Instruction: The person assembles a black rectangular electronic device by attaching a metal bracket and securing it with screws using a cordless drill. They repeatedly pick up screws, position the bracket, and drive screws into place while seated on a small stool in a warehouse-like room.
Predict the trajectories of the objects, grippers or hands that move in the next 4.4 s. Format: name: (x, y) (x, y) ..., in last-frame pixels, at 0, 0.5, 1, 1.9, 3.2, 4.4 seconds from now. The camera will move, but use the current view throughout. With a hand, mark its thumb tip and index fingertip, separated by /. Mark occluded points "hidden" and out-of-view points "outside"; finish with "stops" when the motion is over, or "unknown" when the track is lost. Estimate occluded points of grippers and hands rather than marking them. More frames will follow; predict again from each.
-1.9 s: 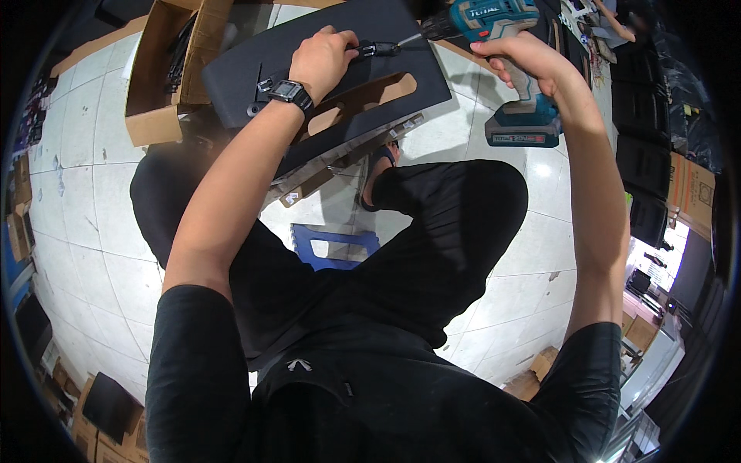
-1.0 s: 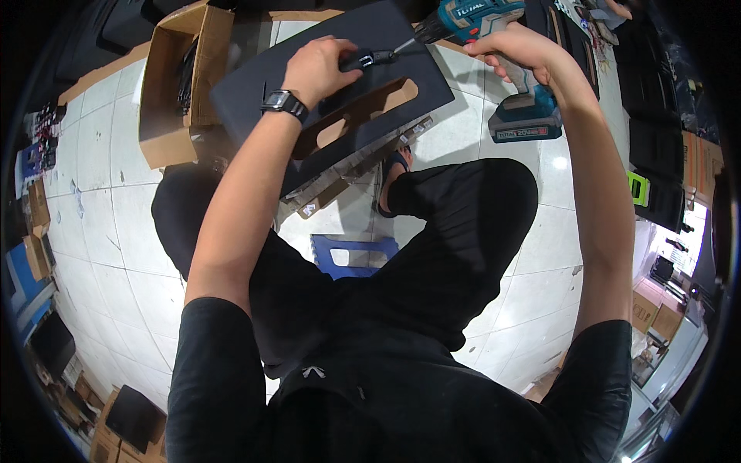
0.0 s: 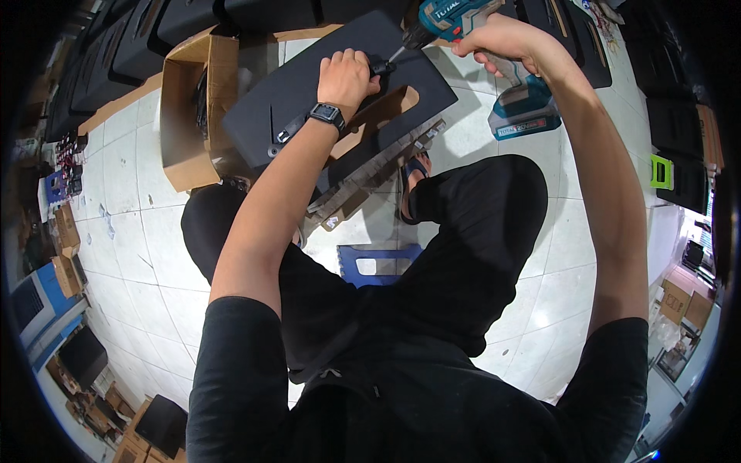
teal cordless drill: (461, 21) (454, 19) (441, 15) (442, 16) (434, 14) (430, 14)
black strap handle: (296, 125) (292, 131) (297, 128) (306, 125) (353, 86) (314, 121)
right hand: (457, 52)/(471, 59) (452, 56)/(463, 61) (442, 54)/(460, 60) (444, 56)/(463, 65) (430, 60)/(453, 65) (427, 53)/(458, 59)

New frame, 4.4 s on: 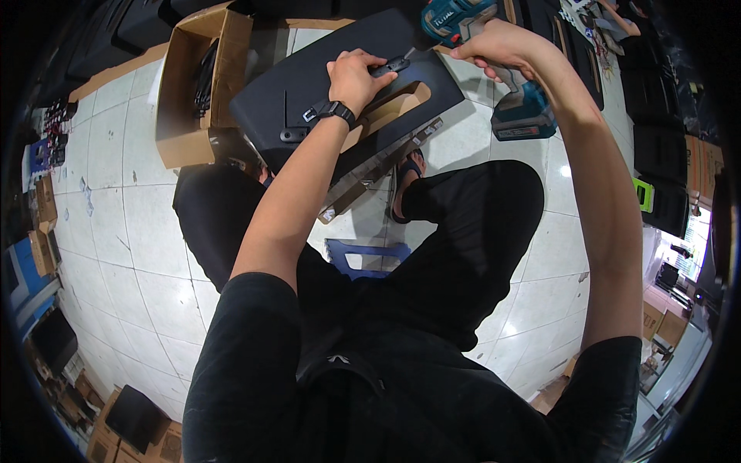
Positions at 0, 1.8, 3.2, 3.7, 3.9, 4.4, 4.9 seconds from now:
teal cordless drill: (461, 21) (453, 24) (489, 44) (494, 53) (494, 53) (491, 56) (483, 53)
black strap handle: (324, 106) (351, 88) stops
black handle end cap: (293, 135) hidden (289, 137) (291, 112) (297, 115) (302, 115) (306, 114)
left hand: (393, 77)/(382, 65) (350, 96)/(344, 83) (288, 148)/(286, 129) (286, 127)/(276, 112) (300, 128)/(292, 110) (302, 130)/(291, 115) (308, 130)/(298, 115)
right hand: (451, 55)/(479, 64) (447, 60)/(465, 66) (446, 38)/(450, 42) (449, 44)/(455, 48) (448, 44)/(453, 46) (444, 53)/(448, 55) (434, 55)/(441, 62)

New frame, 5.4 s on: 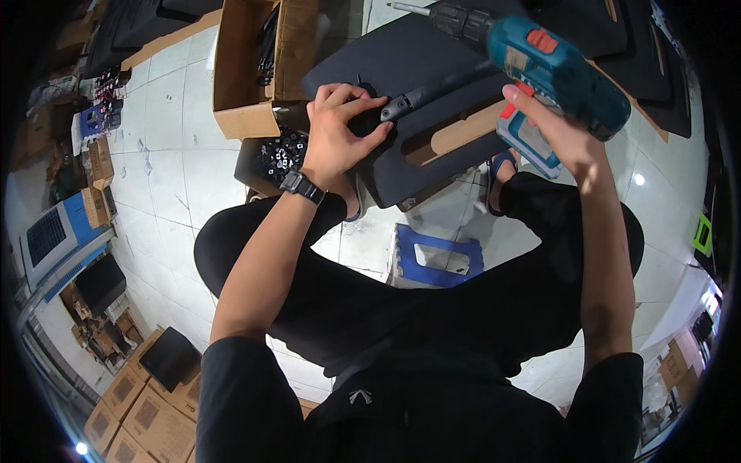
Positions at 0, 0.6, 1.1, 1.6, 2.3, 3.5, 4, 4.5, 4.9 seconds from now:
teal cordless drill: (551, 76) (563, 81) (584, 79) (580, 114) (567, 106) (601, 38) (626, 61) (661, 134) (632, 100)
left hand: (385, 129)/(383, 102) (387, 133)/(379, 110) (311, 83)/(293, 63) (288, 208)/(289, 210) (337, 145)/(345, 146) (353, 72)/(357, 62) (366, 73)/(362, 61) (224, 197)/(225, 201) (277, 222)/(278, 226)
right hand: (506, 95)/(517, 79) (519, 100)/(530, 86) (543, 90)/(543, 65) (631, 105)/(611, 88) (612, 94)/(597, 77) (552, 34)/(544, 18) (587, 45)/(586, 56) (639, 116)/(628, 93) (643, 76)/(627, 50)

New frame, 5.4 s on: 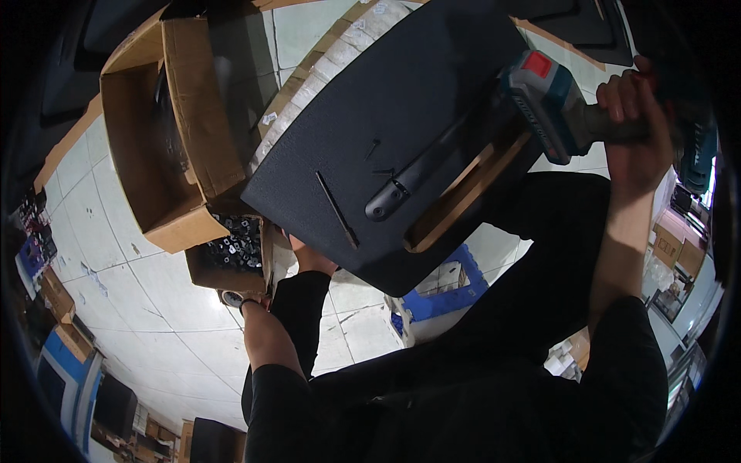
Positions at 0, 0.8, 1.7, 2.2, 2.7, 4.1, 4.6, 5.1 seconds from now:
teal cordless drill: (637, 122) (591, 110) (576, 191) (516, 201) (613, 191) (497, 152) (469, 159) (471, 167)
black handle end cap: (386, 201) (386, 201) (386, 201) hidden hidden (378, 167) (379, 163) (379, 170)
small black screw: hidden (243, 249) (236, 334) (260, 232) (319, 170) (365, 160) stops
left hand: (257, 292)/(258, 295) (244, 259)/(240, 235) (222, 368)/(233, 326) (245, 247)/(255, 217) (302, 182)/(312, 167) (365, 174)/(357, 159) (369, 169)/(359, 160) (365, 174)/(358, 167)
right hand: (646, 94)/(627, 56) (567, 163)/(558, 117) (544, 275)/(522, 213) (516, 219)/(523, 179) (573, 259)/(567, 204) (490, 243)/(499, 174) (479, 244)/(494, 191) (474, 246)/(500, 206)

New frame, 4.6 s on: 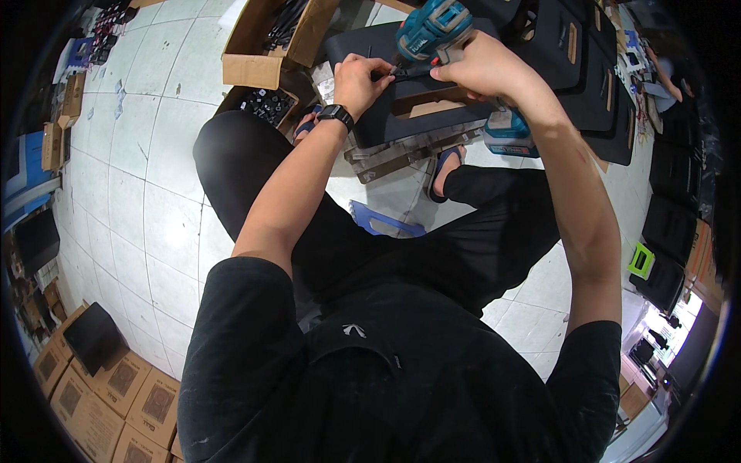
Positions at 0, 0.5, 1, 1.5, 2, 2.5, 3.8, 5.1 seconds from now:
teal cordless drill: (435, 32) (434, 28) (433, 33) (429, 37) (423, 38) (422, 40) (507, 59) (481, 64)
right hand: (433, 73)/(449, 71) (430, 68)/(448, 70) (431, 72)/(442, 70) (432, 74)/(446, 79) (428, 76)/(436, 68) (430, 77)/(445, 82) (495, 86)/(513, 105) (483, 83)/(497, 93)

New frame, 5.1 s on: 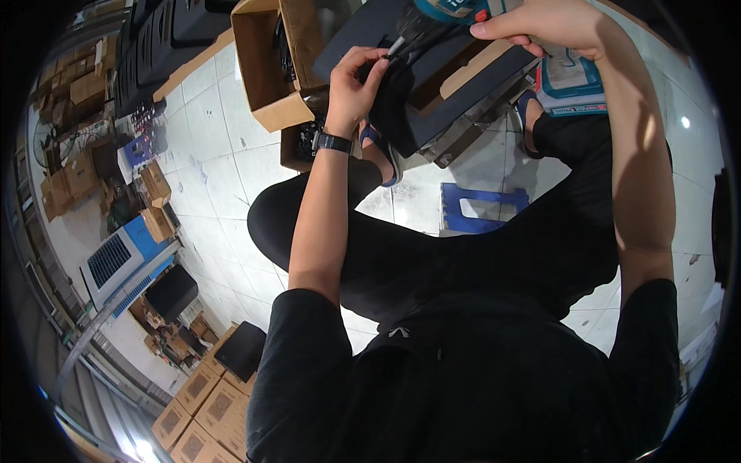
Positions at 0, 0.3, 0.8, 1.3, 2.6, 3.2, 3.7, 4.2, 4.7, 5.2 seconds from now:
teal cordless drill: (457, 12) (463, 21) (428, 41) (405, 38) (385, 35) outside outside outside outside outside
black handle end cap: hidden hidden hidden hidden (400, 66) (409, 62) (420, 58) stops
small black screw: (386, 58) (387, 55) (392, 63) (404, 59) hidden hidden hidden hidden hidden hidden
small black screw: hidden hidden hidden hidden hidden hidden (416, 5) outside stops
left hand: (387, 63)/(385, 54) (390, 64)/(387, 53) (391, 67)/(388, 58) (407, 64)/(399, 56) (415, 67)/(399, 55) (398, 36)/(392, 30) (418, 12)/(408, 4) (461, 1)/outside (462, 1)/outside (463, 1)/outside
right hand: (475, 36)/(503, 38) (486, 36)/(511, 39) (463, 52)/(519, 62) (455, 51)/(474, 37) (425, 54)/(451, 46) (492, 6)/(513, 1) outside/(586, 7) (560, 4)/(576, 11) outside/(570, 10) (548, 0)/(575, 13)

